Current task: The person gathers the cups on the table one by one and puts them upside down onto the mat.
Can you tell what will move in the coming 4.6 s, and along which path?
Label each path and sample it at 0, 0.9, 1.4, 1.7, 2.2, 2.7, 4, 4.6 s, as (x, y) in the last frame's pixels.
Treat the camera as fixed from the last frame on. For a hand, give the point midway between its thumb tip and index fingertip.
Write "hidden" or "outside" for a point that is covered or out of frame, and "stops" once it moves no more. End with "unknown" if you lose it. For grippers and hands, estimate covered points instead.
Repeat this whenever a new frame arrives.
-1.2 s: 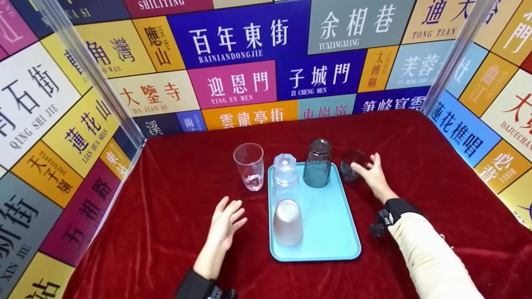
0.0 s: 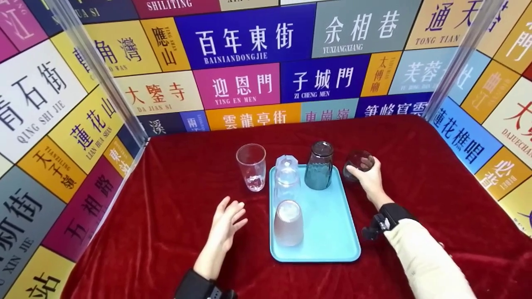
short dark gray glass cup: (357, 166) (350, 160) (326, 173) (319, 176) (328, 167) (328, 193) hidden (325, 196)
left hand: (239, 197) (281, 176) (315, 169) (317, 171) (324, 160) (342, 181) (337, 180) (336, 146)
right hand: (364, 157) (362, 151) (338, 162) (331, 166) (350, 160) (391, 163) (403, 176) (413, 176)

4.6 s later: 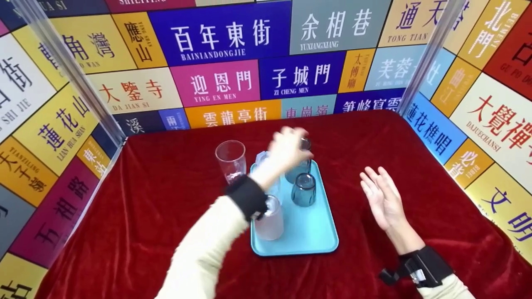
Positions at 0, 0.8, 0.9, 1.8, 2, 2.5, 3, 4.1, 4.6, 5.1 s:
tall clear glass cup: (232, 161) (232, 161) (232, 161) (232, 163) (232, 163) (223, 160) (217, 139) (289, 158) (296, 159) (320, 176)
left hand: (312, 140) (212, 146) (217, 151) (236, 152) (235, 153) (223, 150) (209, 132) (274, 147) (273, 151) (228, 161)
right hand: (384, 168) (382, 171) (383, 171) (384, 175) (384, 175) (388, 175) (379, 170) (315, 158) (323, 158) (344, 164)

